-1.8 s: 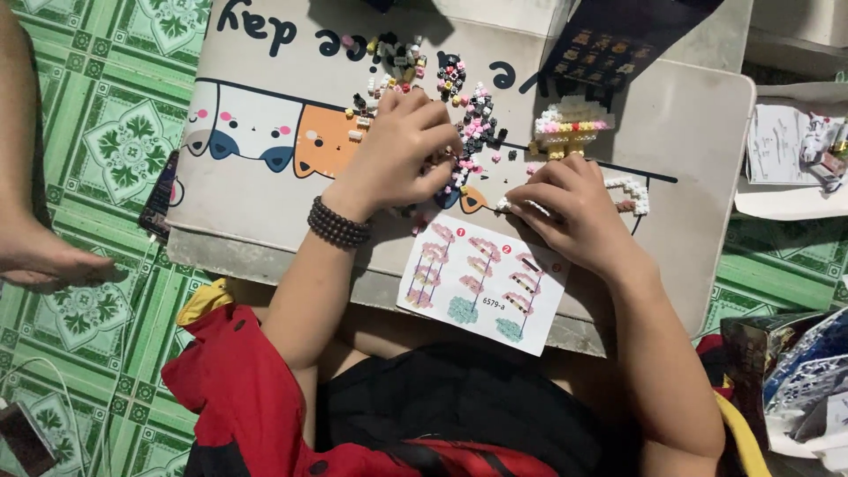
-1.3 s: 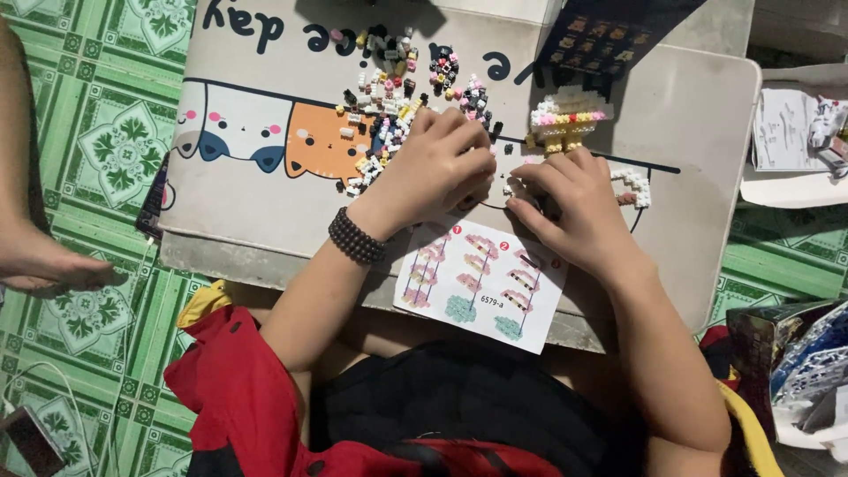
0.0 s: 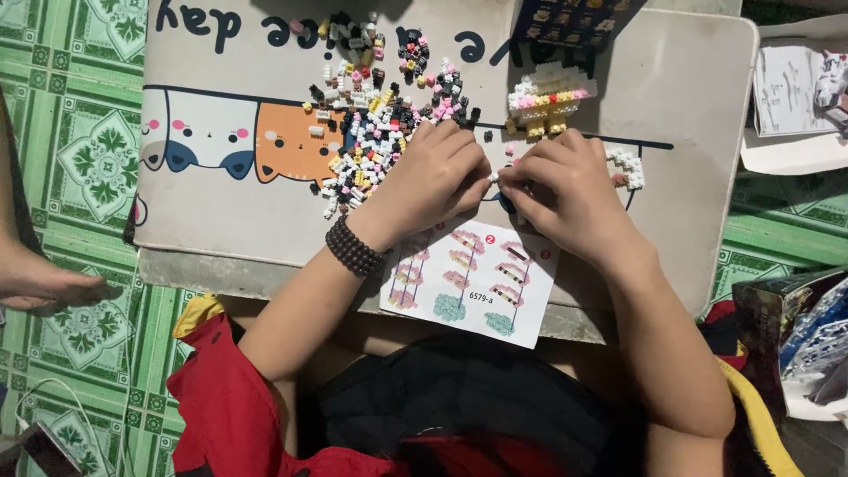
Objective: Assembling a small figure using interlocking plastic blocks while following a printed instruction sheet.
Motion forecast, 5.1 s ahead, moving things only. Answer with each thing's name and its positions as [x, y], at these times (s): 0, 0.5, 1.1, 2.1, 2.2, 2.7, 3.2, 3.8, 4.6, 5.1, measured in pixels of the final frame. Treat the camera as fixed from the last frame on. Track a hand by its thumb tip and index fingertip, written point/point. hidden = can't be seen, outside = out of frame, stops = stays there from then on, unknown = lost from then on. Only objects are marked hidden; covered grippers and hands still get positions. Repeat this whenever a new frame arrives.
left hand: [489, 178]/[478, 173] [488, 179]/[475, 176] [485, 175]/[479, 176] [473, 173]/[485, 167] [473, 175]/[490, 167] [422, 121]/[419, 117] [435, 133]/[455, 98] [409, 123]/[446, 88] [389, 114]/[422, 60] [398, 116]/[434, 77]
right hand: [507, 190]/[505, 183] [508, 190]/[506, 182] [506, 191]/[506, 182] [519, 193]/[511, 165] [521, 183]/[514, 152] [537, 163]/[524, 150] [549, 152]/[538, 144] [558, 147]/[546, 140] [577, 141]/[563, 130] [641, 114]/[627, 103]

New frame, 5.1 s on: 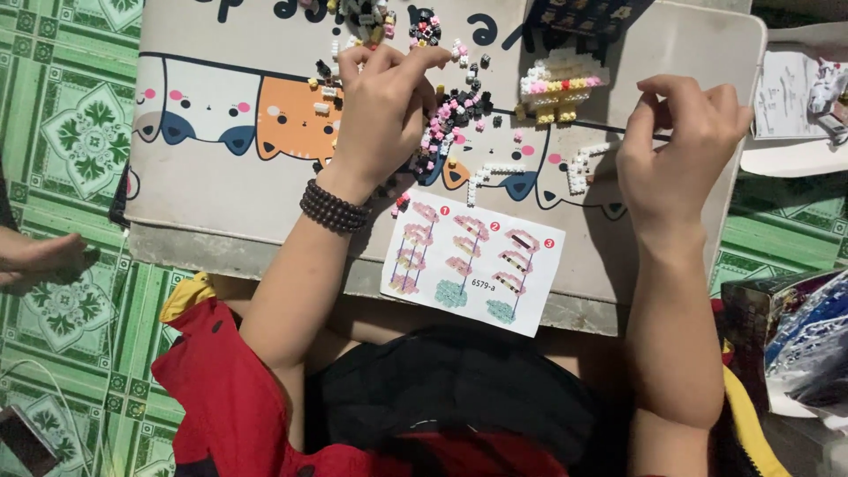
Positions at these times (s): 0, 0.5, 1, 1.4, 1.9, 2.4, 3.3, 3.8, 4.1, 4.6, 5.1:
white angled block strip: [492, 168] [492, 168] [492, 168] [492, 168] [492, 168] [492, 168] hidden hidden [510, 179] stops
left hand: [407, 97]/[447, 57] [407, 94]/[447, 61] [411, 88]/[441, 79] [406, 84]/[413, 86] [446, 151]/[448, 146] [449, 147]/[436, 143] [508, 174]/[494, 174] [492, 198]/[492, 161] [492, 203]/[489, 159] [497, 177]/[490, 167] [497, 178]/[496, 171]
right hand: [652, 105]/[638, 93] [690, 109]/[675, 100] [687, 107]/[675, 98] [677, 106]/[663, 100] [675, 102]/[660, 93] [635, 107]/[623, 98] [501, 181]/[504, 171] [512, 197]/[524, 184] [522, 198]/[525, 176] [519, 195]/[520, 180] [516, 194]/[520, 179]

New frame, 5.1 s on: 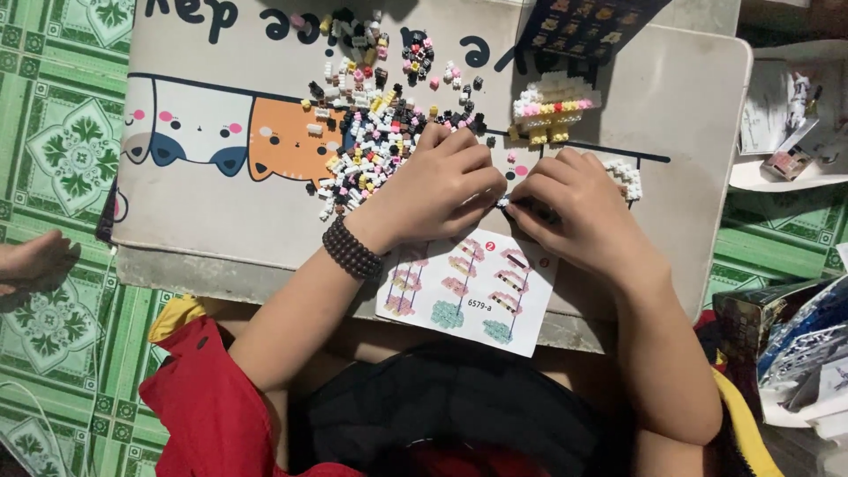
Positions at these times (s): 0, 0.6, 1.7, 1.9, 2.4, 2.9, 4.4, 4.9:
white angled block strip: [504, 203] [504, 203] [504, 203] [505, 202] [506, 201] hidden [475, 201] [479, 179]
left hand: [491, 199]/[490, 193] [495, 201]/[496, 195] [498, 204]/[497, 195] [504, 201]/[506, 194] [496, 207]/[497, 199] [502, 204]/[502, 200] [406, 111]/[432, 84] [379, 91]/[397, 82]
right hand: [510, 215]/[514, 200] [511, 214]/[514, 201] [510, 213]/[517, 202] [513, 210]/[517, 201] [512, 212]/[516, 201] [511, 210]/[517, 201] [509, 207]/[497, 185] [516, 197]/[515, 175]

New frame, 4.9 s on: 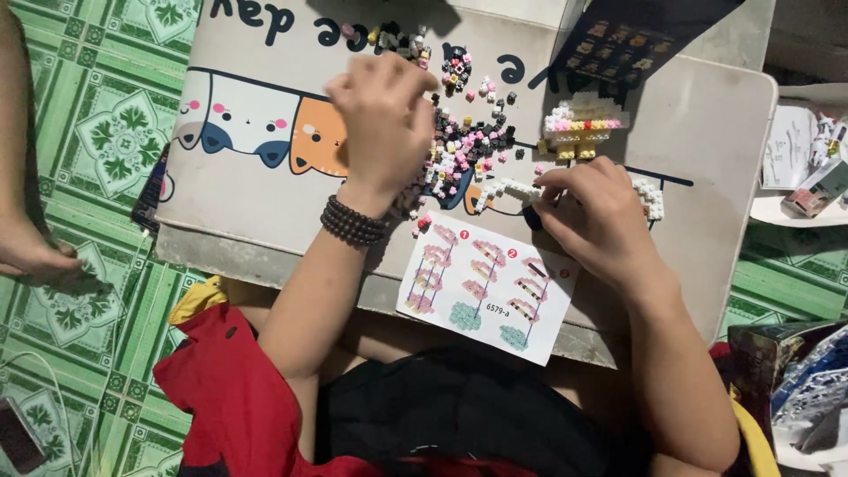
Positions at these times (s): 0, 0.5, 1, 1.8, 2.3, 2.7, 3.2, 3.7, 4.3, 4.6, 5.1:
white angled block strip: [507, 188] [508, 185] [506, 189] [499, 190] [499, 190] [496, 191] [518, 201] [523, 205] stops
left hand: [420, 100]/[437, 92] [386, 116]/[388, 113] [411, 120]/[403, 119] [493, 236]/[506, 201] [486, 231]/[486, 221] [492, 239]/[483, 232] [493, 242]/[492, 229] [500, 247]/[499, 238] stops
right hand: [542, 209]/[542, 187] [536, 199]/[530, 184] [531, 211]/[523, 194] [525, 227]/[514, 207] [531, 221]/[516, 218] [528, 229]/[516, 220] [527, 245]/[520, 222] [531, 253]/[519, 237] [537, 252]/[525, 245] stops

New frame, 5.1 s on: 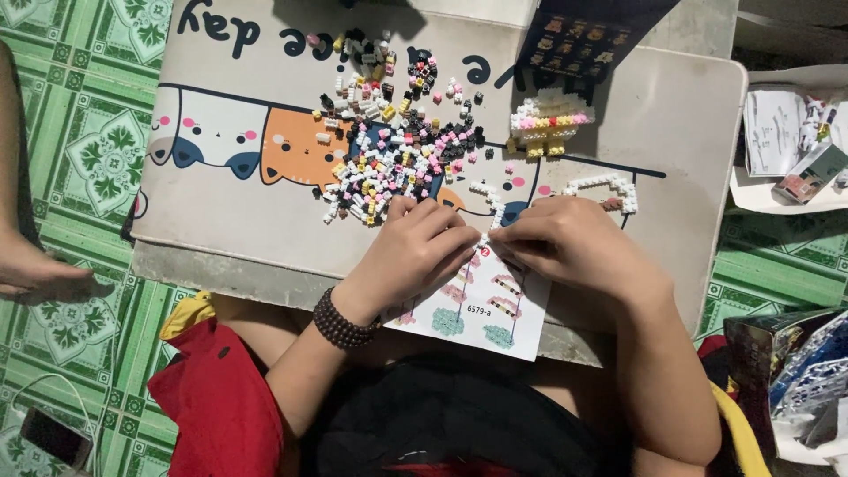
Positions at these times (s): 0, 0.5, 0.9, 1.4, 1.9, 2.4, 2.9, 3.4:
left hand: [475, 247]/[475, 239] [473, 244]/[471, 238] [472, 261]/[474, 250] [471, 261]/[479, 247] [434, 249]/[437, 231] [412, 234]/[428, 217] stops
right hand: [510, 254]/[498, 246] [513, 254]/[503, 248] [512, 253]/[501, 247] [499, 253]/[502, 216] [504, 250]/[500, 204] [520, 238]/[508, 183] [522, 225]/[504, 173] [516, 224]/[493, 178]

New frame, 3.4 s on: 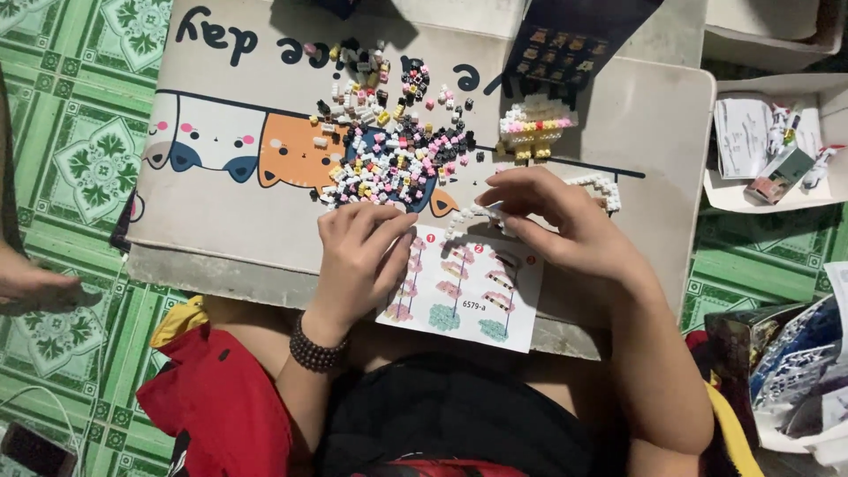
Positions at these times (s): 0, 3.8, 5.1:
white angled block strip: [476, 216] [464, 221] [499, 223]
left hand: [408, 236]/[418, 220] [388, 182]/[378, 175] [489, 241]/[493, 220]
right hand: [508, 220]/[485, 176] outside [521, 231]/[505, 211]

